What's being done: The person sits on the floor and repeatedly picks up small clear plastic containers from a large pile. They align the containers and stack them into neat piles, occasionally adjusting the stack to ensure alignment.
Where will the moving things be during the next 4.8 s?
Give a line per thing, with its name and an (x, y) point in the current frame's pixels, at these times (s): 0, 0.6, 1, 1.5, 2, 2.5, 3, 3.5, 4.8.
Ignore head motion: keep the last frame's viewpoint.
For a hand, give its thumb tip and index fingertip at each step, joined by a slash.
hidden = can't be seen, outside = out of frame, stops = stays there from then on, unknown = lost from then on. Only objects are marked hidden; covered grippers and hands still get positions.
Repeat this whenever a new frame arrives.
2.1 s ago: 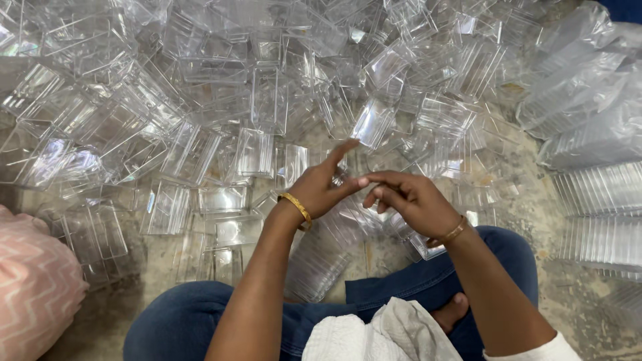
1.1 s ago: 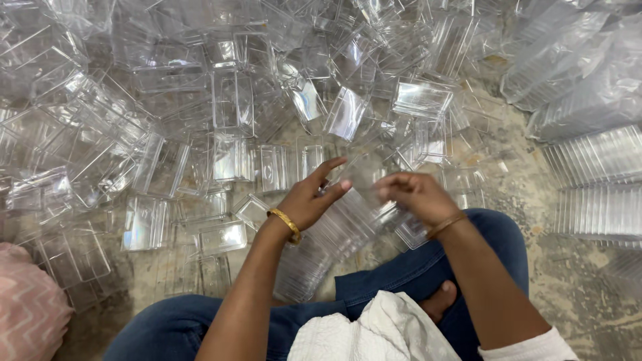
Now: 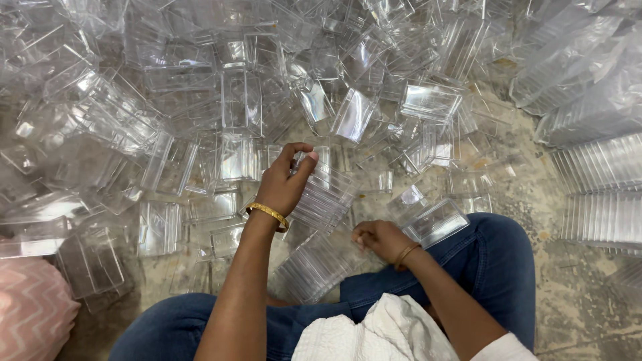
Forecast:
stack of clear plastic containers: (323, 199) (321, 192) (316, 179) (324, 193) (340, 221) (338, 236) (330, 205) (338, 220) (341, 200)
clear plastic container: (436, 223) (436, 223) (441, 218) (407, 200) (374, 215) hidden hidden hidden hidden
clear plastic container: (430, 102) (430, 102) (430, 102) (430, 102) (430, 102) (430, 102) (430, 102) (430, 102) (419, 121)
left hand: (314, 155)/(309, 150) (311, 148)/(302, 144) (302, 143)/(289, 139) (319, 154)/(309, 150) (340, 175)/(350, 157) (349, 190)/(363, 174) (312, 160)/(312, 164) (340, 185)/(344, 167) (331, 161)/(329, 141)
right hand: (360, 238)/(351, 240) (336, 244)/(329, 235) (396, 210)/(404, 194) (408, 172)/(396, 168) (407, 205)/(382, 184) (403, 226)/(398, 232) (440, 140)/(453, 124) (378, 216)/(360, 195) (424, 128)/(425, 123)

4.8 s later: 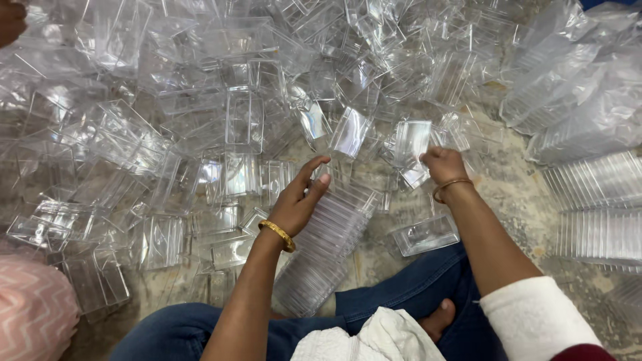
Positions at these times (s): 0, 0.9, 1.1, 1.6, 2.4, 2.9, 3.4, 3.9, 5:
stack of clear plastic containers: (338, 216) (335, 218) (343, 210) (351, 183) (355, 215) (340, 238) (355, 215) (369, 215) (591, 179)
left hand: (328, 177)/(327, 158) (318, 167)/(313, 148) (323, 174)/(321, 153) (356, 204)/(330, 176) (345, 185)/(343, 192) (340, 188)/(335, 187) (344, 188)/(339, 174) (349, 175)/(343, 175) (272, 198)/(272, 165)
right hand: (420, 146)/(420, 142) (378, 187)/(400, 133) (350, 239)/(381, 172) (366, 227)/(380, 172) (394, 216)/(397, 189) (445, 185)/(452, 172) (405, 208)/(408, 188) (398, 248)/(409, 197) (504, 197)/(509, 182)

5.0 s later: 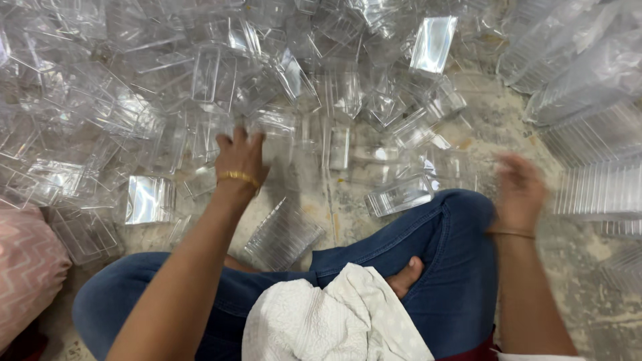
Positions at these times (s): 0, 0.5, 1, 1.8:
clear plastic container: (399, 196) (390, 174) (335, 176) (297, 163)
left hand: (265, 166)/(264, 132) (313, 191)/(295, 135) (342, 185)/(344, 136) (324, 153)/(328, 132)
right hand: (502, 162)/(509, 146) (424, 156)/(425, 152) (380, 172)/(376, 169) (417, 172)/(431, 127)

